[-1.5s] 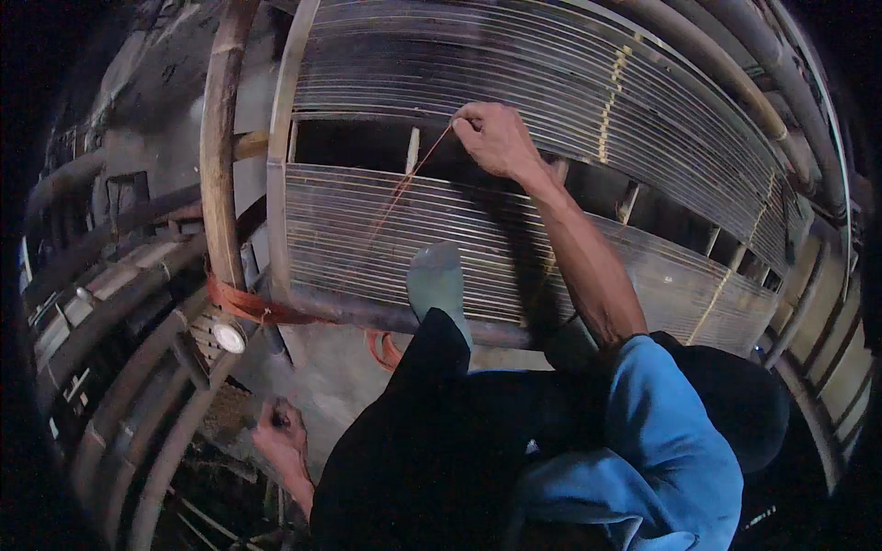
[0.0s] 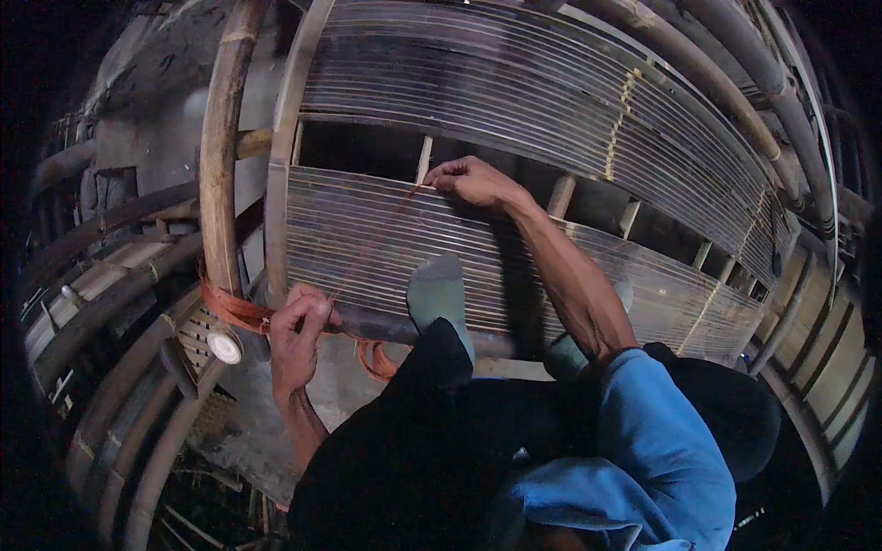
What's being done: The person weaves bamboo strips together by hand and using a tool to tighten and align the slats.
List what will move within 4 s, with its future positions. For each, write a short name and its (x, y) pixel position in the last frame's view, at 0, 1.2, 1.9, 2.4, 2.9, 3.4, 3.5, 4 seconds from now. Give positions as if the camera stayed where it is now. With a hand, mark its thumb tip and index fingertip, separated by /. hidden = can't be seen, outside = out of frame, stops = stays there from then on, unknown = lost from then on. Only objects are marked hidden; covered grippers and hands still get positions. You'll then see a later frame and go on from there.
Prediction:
thin orange binding string: (390, 220) (403, 195) hidden hidden hidden hidden hidden hidden
left hand: (327, 299)/(336, 316) (376, 211)/(370, 208) (547, 164)/(539, 177) (569, 227)/(563, 225) (482, 136)/(485, 153) (470, 135)/(470, 155) (469, 136)/(469, 156) (470, 145)/(477, 164)
right hand: (434, 186)/(425, 183) (495, 164)/(497, 158) (592, 197)/(594, 194) (596, 185)/(586, 191) (554, 174)/(541, 174) (638, 205)/(631, 201) (668, 213)/(659, 210) (599, 190)/(605, 187)

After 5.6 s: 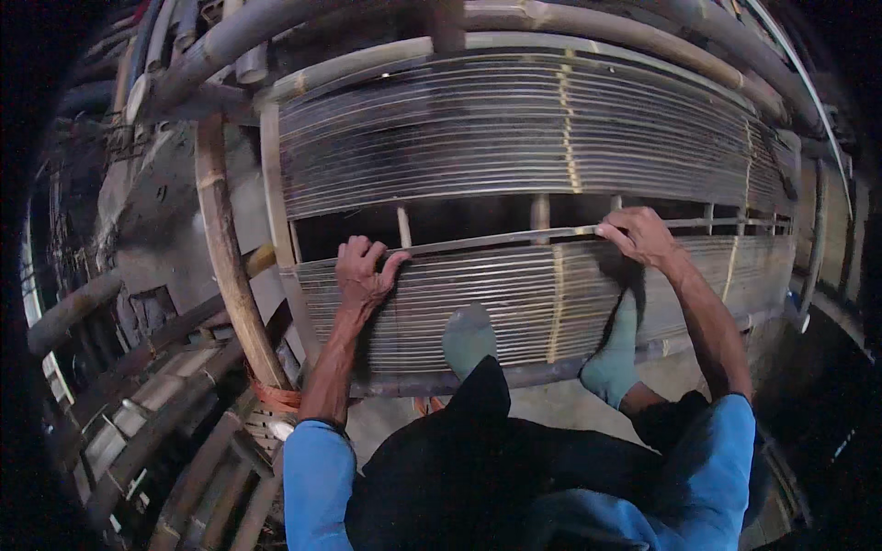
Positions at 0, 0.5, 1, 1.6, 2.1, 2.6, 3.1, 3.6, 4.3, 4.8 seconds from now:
thin orange binding string: hidden (407, 297) hidden hidden hidden hidden (397, 270) (384, 278) (391, 280) (403, 268)
left hand: (405, 256)/(383, 258) (399, 261)/(383, 244) (389, 249)/(378, 245) (381, 250)/(373, 248) (379, 252)/(372, 261) (394, 281)/(382, 275) (373, 279)/(369, 284) (342, 304)/(350, 312) (361, 303)/(353, 304) (381, 265)/(361, 246)
right hand: (601, 233)/(610, 233) (643, 205)/(650, 197) (646, 236)/(656, 234) (649, 231)/(662, 230) (487, 235)/(491, 225) (435, 251)/(440, 253) (429, 252)/(438, 246) (433, 251)/(442, 247) (432, 253)/(441, 247) (418, 256)/(427, 250)

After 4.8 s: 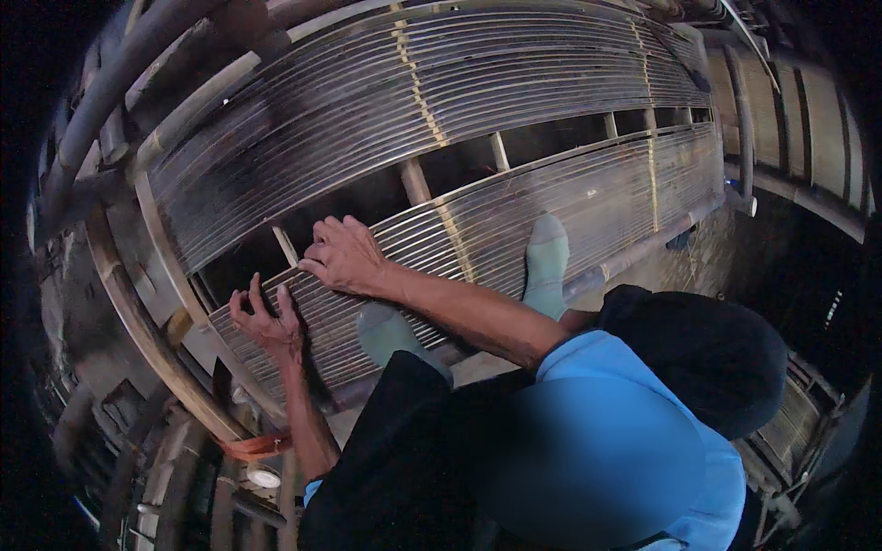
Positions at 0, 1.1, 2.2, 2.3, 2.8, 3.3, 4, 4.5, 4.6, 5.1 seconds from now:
thin orange binding string: (295, 285) (294, 280) (312, 236) (303, 251) (304, 235) (283, 266) (313, 295) (298, 309) (294, 369) (317, 312)
left hand: (279, 288)/(254, 276) (303, 321)/(289, 322) (207, 304)/(193, 273) (261, 267)/(256, 246) (288, 240)/(272, 234) (280, 284)/(258, 260) (374, 468)/(374, 470) (339, 507)/(346, 512) (321, 535)/(330, 541) (388, 543)/outside
right hand: (304, 268)/(313, 258) (307, 256)/(313, 250) (309, 228)/(320, 215) (307, 240)/(319, 225) (309, 224)/(309, 223) (304, 242)/(305, 235) (306, 268)/(307, 261) (303, 243)/(304, 240) (297, 252)/(300, 247) (302, 270)/(290, 263)

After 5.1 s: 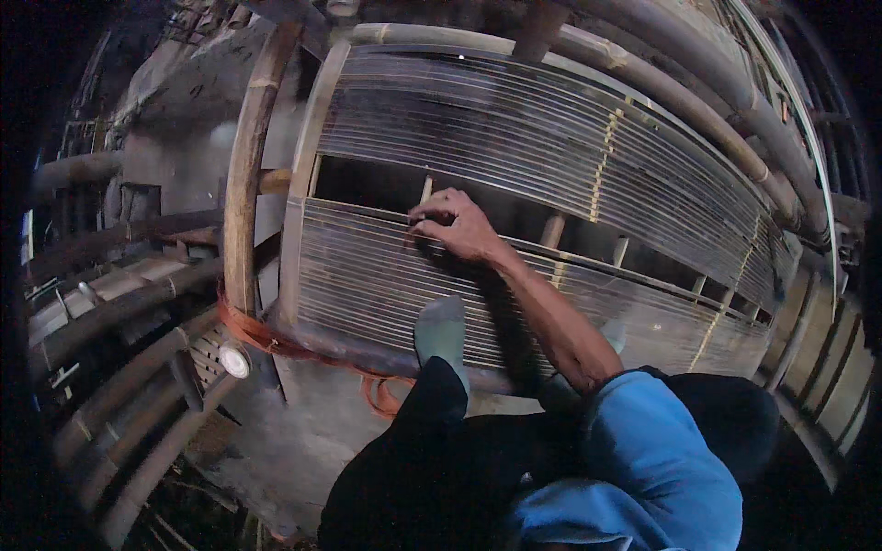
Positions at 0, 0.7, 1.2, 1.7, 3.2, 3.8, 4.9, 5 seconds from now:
thin orange binding string: (393, 269) (418, 234) (397, 236) (407, 240) (405, 230) (413, 225) stops
left hand: (278, 495)/(271, 502) (409, 255)/(400, 248) (373, 261)/(369, 263) (363, 267)/(371, 292) (388, 249)/(381, 242) (397, 227)/(393, 222) (400, 243)/(395, 241) (400, 241)/(397, 244)
right hand: (424, 226)/(416, 214) (442, 223)/(432, 212) (436, 229)/(438, 226) (440, 224)/(443, 226) (431, 226)/(437, 214) (433, 228)/(437, 216) stops

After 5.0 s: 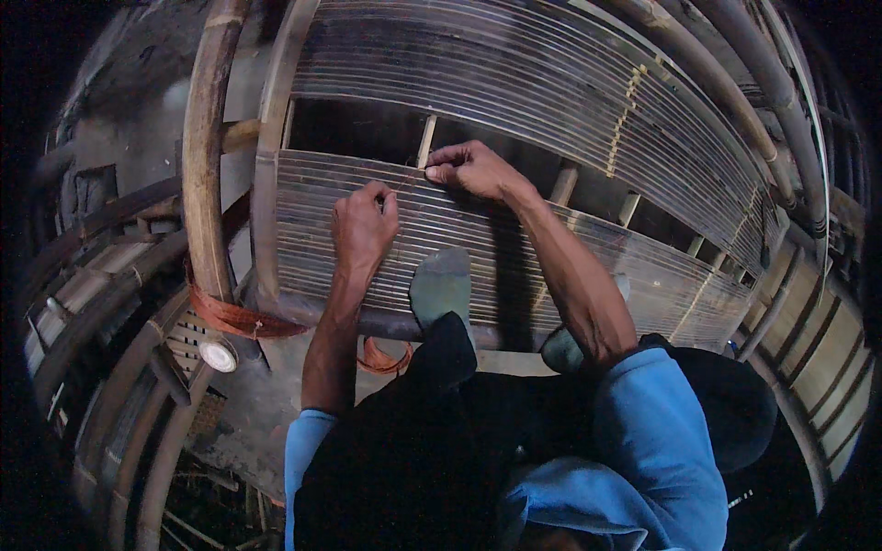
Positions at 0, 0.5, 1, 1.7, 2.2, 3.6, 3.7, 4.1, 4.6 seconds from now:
thin orange binding string: (404, 174) (405, 178) (398, 183) (393, 194) (395, 182) hidden hidden hidden hidden
thin orange binding string: hidden hidden hidden hidden hidden (609, 229) (606, 224) (599, 242) (661, 204)
left hand: (391, 194)/(386, 197) (393, 191)/(384, 186) (379, 203)/(364, 197) (353, 220)/(352, 237) (301, 183)/(302, 221) (577, 230)/(569, 227) (579, 232)/(568, 230) (601, 242)/(593, 225) (508, 131)/(498, 139)
right hand: (426, 175)/(425, 168) (424, 175)/(422, 169) (421, 174)/(420, 169) (427, 175)/(429, 176) (474, 170)/(476, 160) (614, 236)/(617, 223) (612, 238)/(614, 227) (601, 237)/(608, 230) (711, 267)/(711, 254)

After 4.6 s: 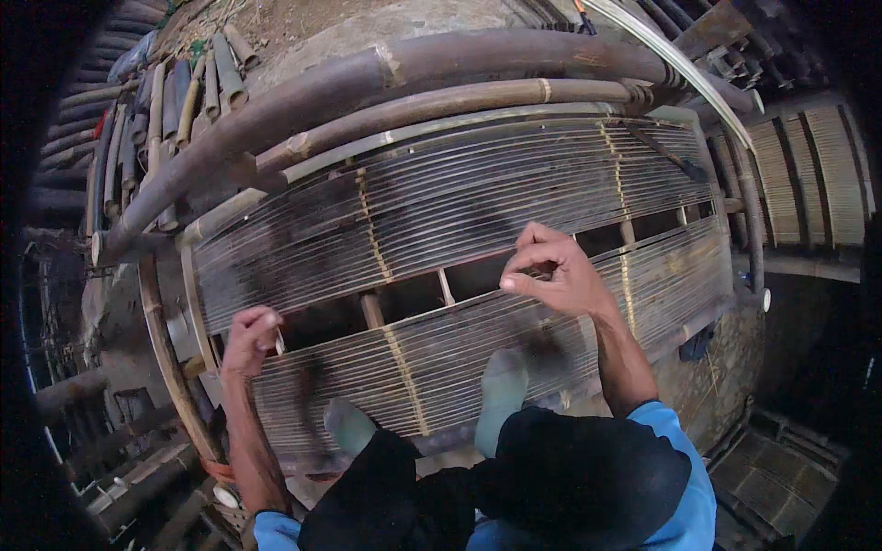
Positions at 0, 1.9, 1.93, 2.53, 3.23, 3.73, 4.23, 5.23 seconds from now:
thin orange binding string: (400, 282) (458, 291) (457, 290) (467, 272) (478, 287) (585, 388) (442, 361) (450, 307)
left hand: (270, 318)/(277, 322) (444, 287)/(449, 284) (444, 287)/(450, 284) (438, 298)/(440, 294) (362, 299)/(362, 269) (505, 342)/(516, 307) (219, 288)/(210, 290) (411, 302)/(395, 304)
right hand: (506, 289)/(505, 273) (475, 285)/(471, 268) (473, 286)/(470, 270) (479, 294)/(479, 292) (491, 310)/(495, 308) (688, 535)/(673, 485) (601, 377)/(602, 379) (456, 291)/(470, 287)

